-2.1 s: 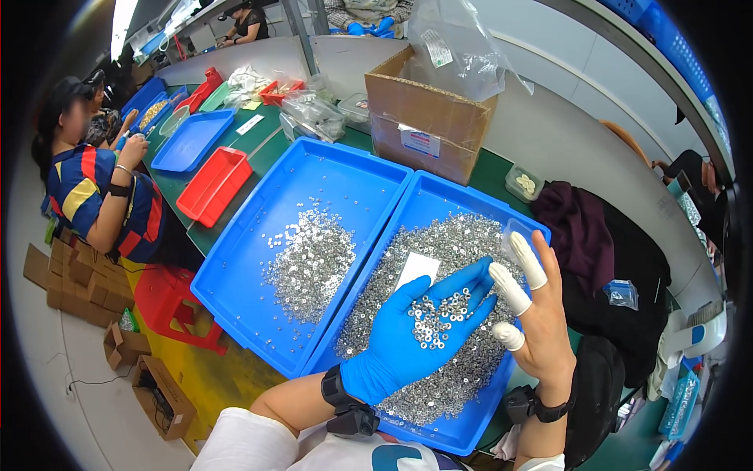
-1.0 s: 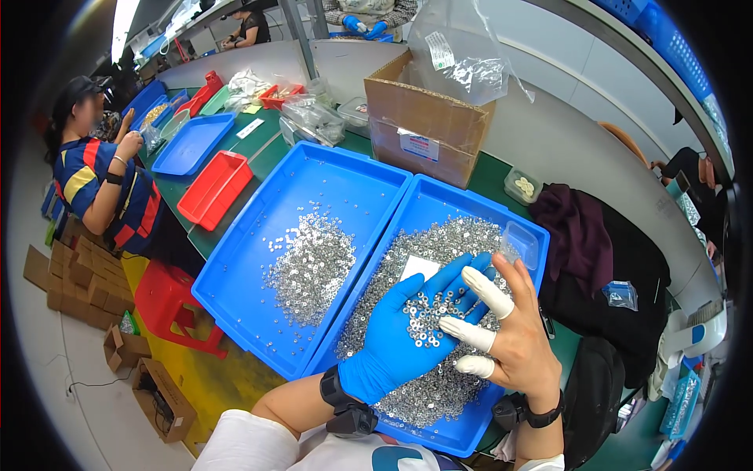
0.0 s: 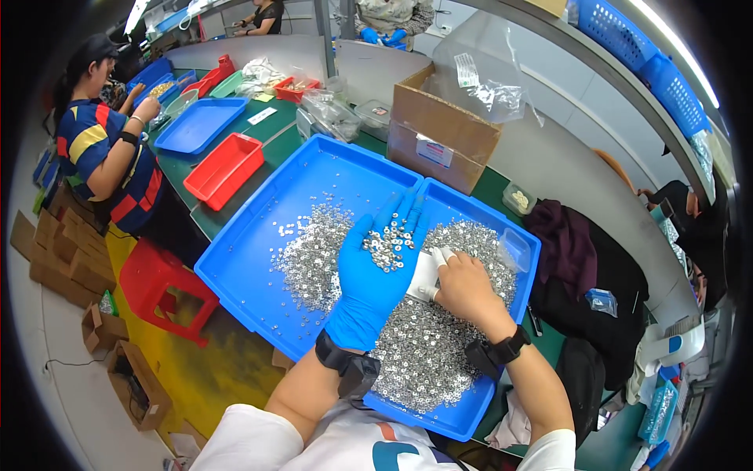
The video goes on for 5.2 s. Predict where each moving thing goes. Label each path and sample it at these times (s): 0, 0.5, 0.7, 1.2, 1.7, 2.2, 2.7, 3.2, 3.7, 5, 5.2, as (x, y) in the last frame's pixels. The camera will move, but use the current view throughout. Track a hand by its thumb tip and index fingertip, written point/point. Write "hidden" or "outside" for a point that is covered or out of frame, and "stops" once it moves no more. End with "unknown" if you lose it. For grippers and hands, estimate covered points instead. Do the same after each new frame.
small white rectangular tray: (425, 276) (464, 256) (452, 232) (412, 253) (412, 250) (411, 242) (429, 245) (444, 247) (457, 248) (451, 285) (449, 284)
handful of small metal washers: (387, 245) (412, 252) (416, 257) hidden hidden hidden hidden hidden (455, 246) (447, 282) (446, 283)
left hand: (367, 214)/(401, 189) (393, 222)/(423, 200) (398, 225)/(425, 206) (397, 226)/(426, 210) (401, 232)/(425, 220) (413, 243)/(412, 207) (467, 210)/(444, 189) (485, 227)/(467, 197) (425, 215)/(443, 210) (432, 248)/(462, 251) (426, 246)/(459, 250)
right hand: (431, 288)/(440, 259) (465, 258)/(466, 245) (461, 251)/(464, 226) (409, 290)/(405, 257) (393, 286)/(421, 239) (388, 276)/(416, 231) (485, 237)/(449, 215) (495, 247)/(469, 223) (489, 249)/(463, 228) (453, 306)/(467, 260) (448, 315)/(455, 270)

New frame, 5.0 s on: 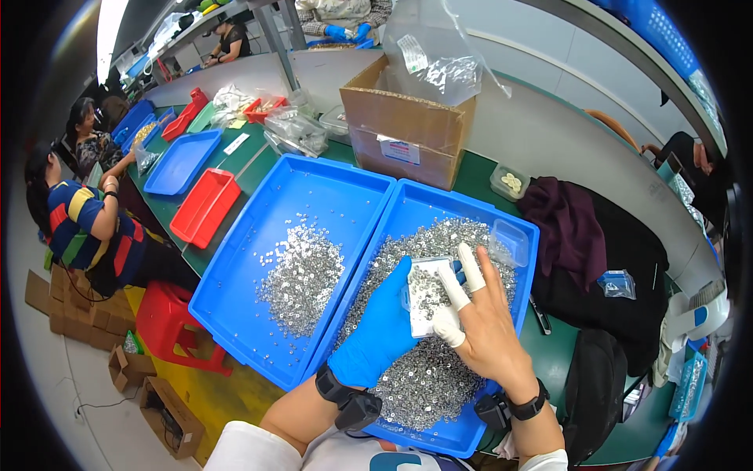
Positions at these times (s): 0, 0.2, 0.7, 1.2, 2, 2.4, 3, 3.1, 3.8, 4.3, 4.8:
left hand: (406, 260)/(441, 258) (397, 260)/(436, 258) (397, 262)/(437, 259) (401, 265)/(439, 263) (397, 262)/(439, 260) (395, 260)/(441, 259) (392, 256)/(438, 254) (391, 257)/(437, 254) (386, 259)/(432, 252) (399, 262)/(441, 259) (400, 267)/(444, 259)
right hand: (432, 323)/(443, 270) (426, 335)/(431, 284) (416, 355)/(420, 298) (413, 361)/(420, 301) (419, 360)/(426, 296) (416, 364)/(420, 303) (408, 372)/(414, 310) (409, 371)/(415, 308) (431, 351)/(447, 279) unknown

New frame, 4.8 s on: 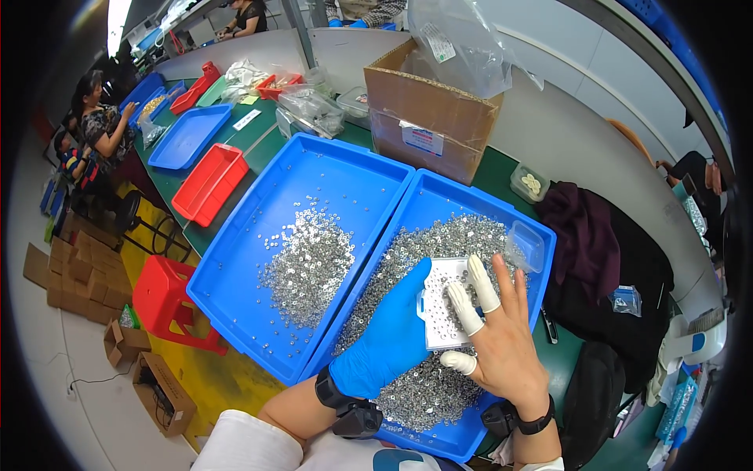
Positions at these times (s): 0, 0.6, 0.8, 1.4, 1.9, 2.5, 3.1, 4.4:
small white rectangular tray: (448, 304) (455, 312) (457, 312) (452, 313) (449, 319) (447, 315) (445, 319) (438, 323)
handful of small metal washers: (446, 304) (452, 314) (457, 315) (452, 317) (447, 323) (446, 323) (443, 324) (436, 325)
left hand: (416, 263)/(462, 259) (430, 272)/(465, 270) (430, 273)/(471, 270) (429, 271)/(463, 272) (424, 278)/(460, 274) (439, 290)/(456, 279) (413, 270)/(460, 269) (419, 288)/(454, 274)

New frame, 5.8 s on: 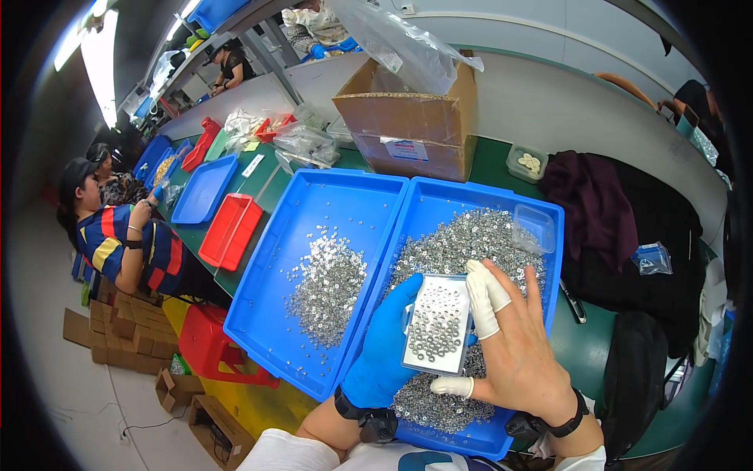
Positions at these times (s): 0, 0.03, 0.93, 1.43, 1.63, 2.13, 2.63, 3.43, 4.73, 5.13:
left hand: (405, 280)/(449, 271) (405, 280)/(448, 271) (407, 279)/(447, 272) (410, 279)/(449, 271) (412, 277)/(450, 270) (415, 285)/(454, 272) (409, 277)/(455, 269) (415, 278)/(455, 271) (425, 286)/(458, 274) (414, 277)/(454, 271)

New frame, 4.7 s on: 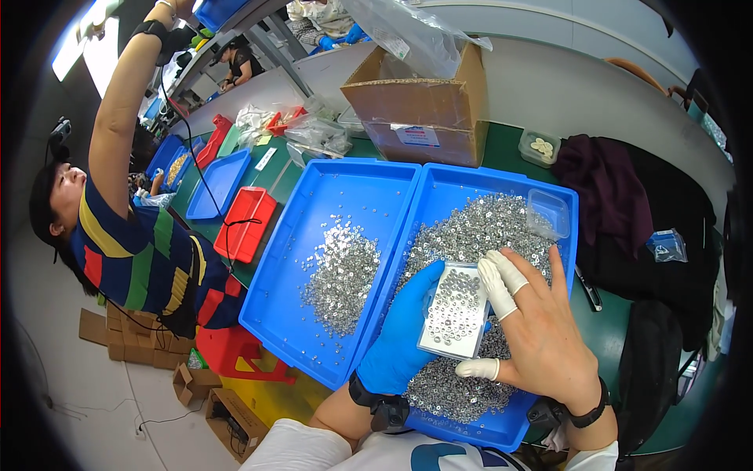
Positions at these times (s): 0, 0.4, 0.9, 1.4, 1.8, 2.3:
small white rectangular tray: (455, 310) (454, 310) (453, 310) (454, 305) (448, 292) (325, 264)
handful of small metal washers: (454, 309) (453, 308) (452, 311) (453, 311) (445, 300) (330, 265)
left hand: (438, 271)/(471, 258) (427, 262)/(467, 255) (437, 270)/(474, 259) (428, 262)/(470, 254) (413, 249)/(462, 241) (302, 243)/(326, 236)

